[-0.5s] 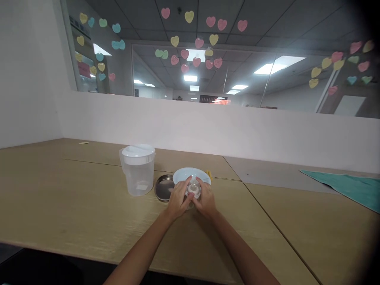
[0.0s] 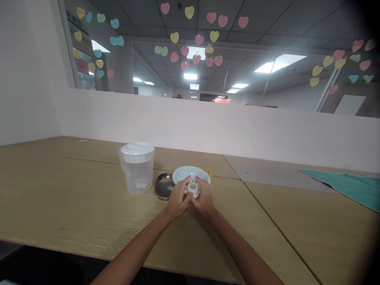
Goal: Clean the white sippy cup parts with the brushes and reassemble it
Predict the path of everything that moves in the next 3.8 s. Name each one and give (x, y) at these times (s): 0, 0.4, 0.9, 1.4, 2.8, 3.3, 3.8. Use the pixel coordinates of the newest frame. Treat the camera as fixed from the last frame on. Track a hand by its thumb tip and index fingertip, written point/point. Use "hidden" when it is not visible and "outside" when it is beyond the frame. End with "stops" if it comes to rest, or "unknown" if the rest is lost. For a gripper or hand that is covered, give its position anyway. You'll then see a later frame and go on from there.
left hand: (192, 193)/(191, 177) (193, 198)/(189, 177) (196, 201)/(192, 179) (195, 200)/(192, 180) (197, 200)/(193, 181) stops
right hand: (190, 192)/(196, 177) (193, 193)/(195, 178) (194, 188)/(197, 182) (194, 191)/(200, 177) (207, 183)/(201, 181) (190, 192)/(191, 186) (194, 192)/(190, 184)

